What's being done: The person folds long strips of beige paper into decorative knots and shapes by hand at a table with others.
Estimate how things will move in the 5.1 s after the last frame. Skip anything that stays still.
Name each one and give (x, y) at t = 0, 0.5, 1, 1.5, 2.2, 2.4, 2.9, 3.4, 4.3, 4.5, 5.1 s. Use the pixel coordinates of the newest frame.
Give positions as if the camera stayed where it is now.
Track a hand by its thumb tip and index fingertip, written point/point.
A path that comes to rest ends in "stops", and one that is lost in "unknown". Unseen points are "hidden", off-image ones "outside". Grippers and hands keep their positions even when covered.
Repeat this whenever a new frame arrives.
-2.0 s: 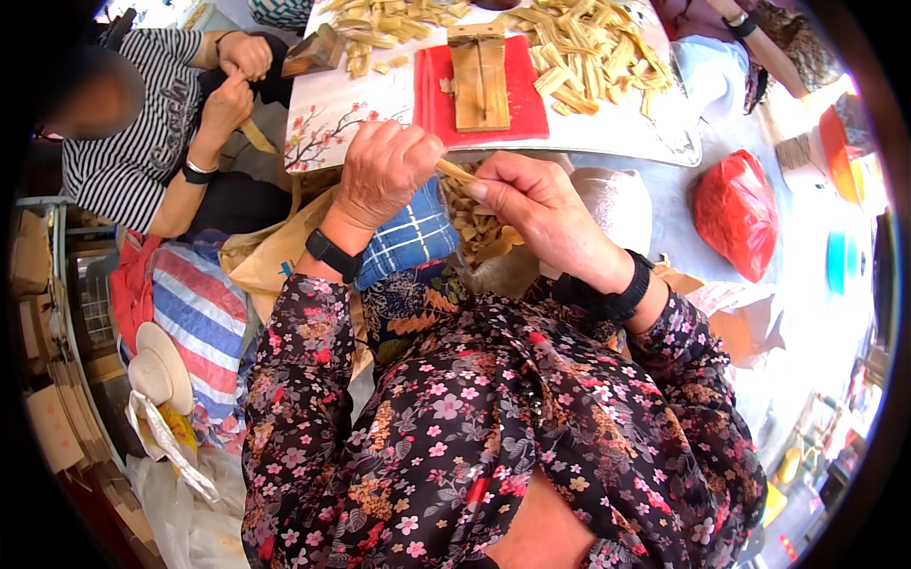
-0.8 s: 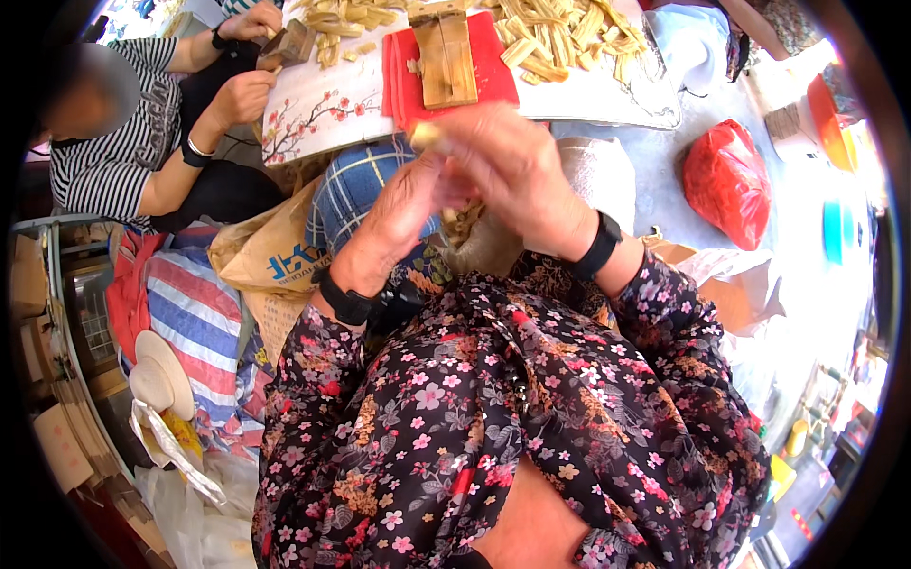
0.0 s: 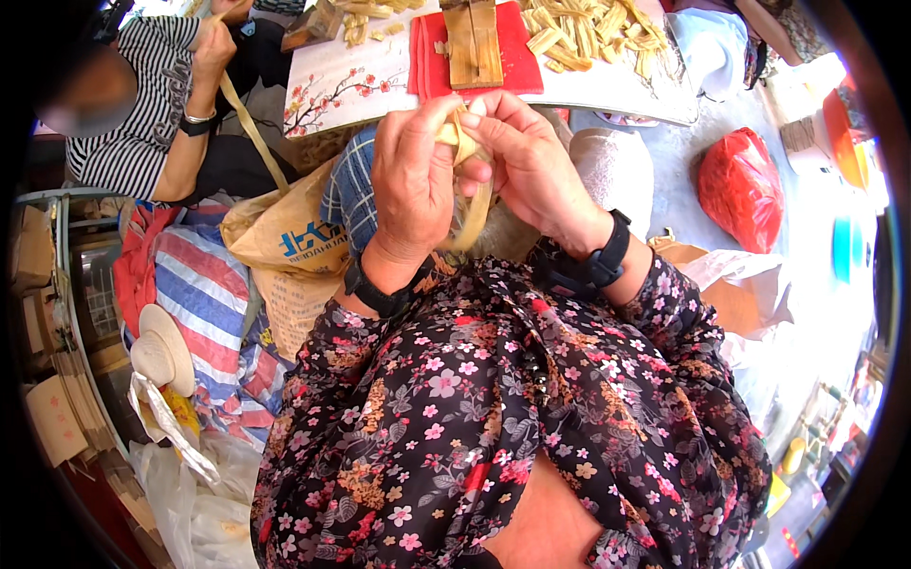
long beige paper strip: (461, 139) (476, 135) (500, 130) (488, 141) (462, 127) (469, 115) (463, 170) (488, 181) (480, 154) (476, 147) (483, 130)
left hand: (450, 137)/(453, 119) (467, 142)/(476, 124) (484, 136)/(475, 119) (465, 145)/(476, 111) (391, 107)/(394, 97) (394, 112)/(389, 101) (419, 139)/(444, 140) (491, 180)/(504, 184) (465, 150)/(479, 138) (465, 146)/(470, 140) (442, 140)/(436, 101)
right hand: (476, 111)/(467, 130) (493, 140)/(476, 141) (524, 104)/(508, 127) (501, 124)/(506, 132) (500, 152)/(502, 166) (524, 146)/(527, 169) (496, 185)/(492, 196) (487, 149)/(486, 145) (504, 159)/(487, 157) (502, 152)/(488, 163) (537, 108)/(536, 122)

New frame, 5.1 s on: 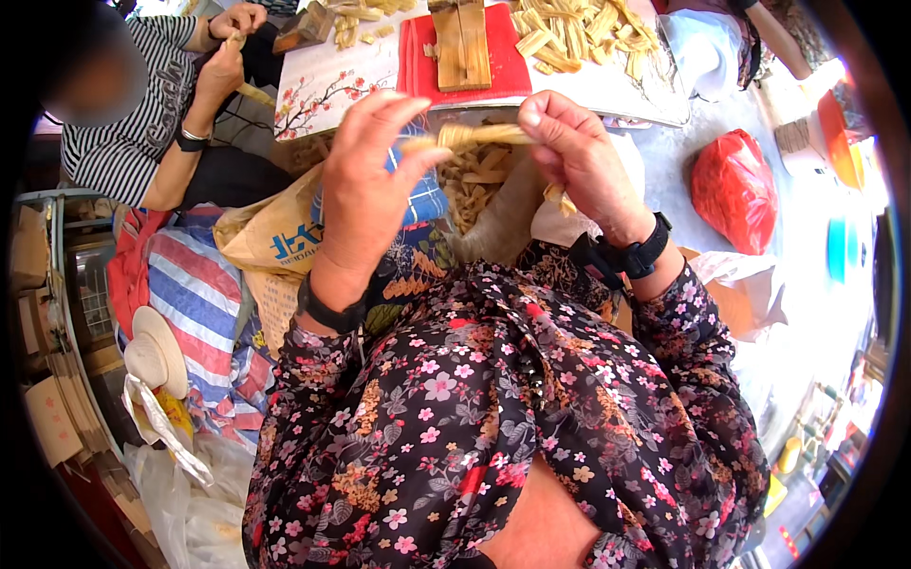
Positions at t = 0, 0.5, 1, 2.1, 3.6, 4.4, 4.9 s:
long beige paper strip: (473, 135) (450, 117) (461, 49) (469, 77) (445, 104) (466, 176) hidden
left hand: (431, 145)/(425, 106) (435, 115)/(436, 108) (442, 55)/(443, 54) (446, 79)/(450, 78) (433, 106)/(444, 90) (469, 153)/(473, 160) (445, 153)/(399, 144)
right hand: (527, 112)/(526, 127) (468, 126)/(471, 116) (487, 44)/(497, 57) (493, 67)/(498, 58) (483, 104)/(476, 136) (490, 189)/(487, 191) (515, 184)/(523, 179)

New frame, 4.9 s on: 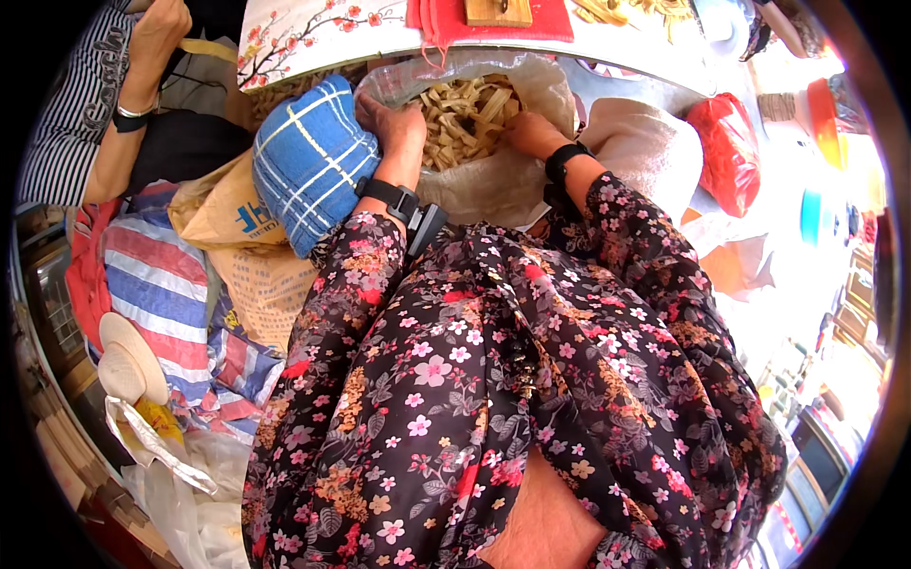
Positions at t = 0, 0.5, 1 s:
long beige paper strip: hidden (485, 60) (556, 69)
left hand: (415, 101)/(363, 94) (437, 113)/(452, 134) (450, 115)/(472, 133)
right hand: (494, 132)/(502, 126) (546, 33)/(524, 45) (667, 61)/(604, 2)

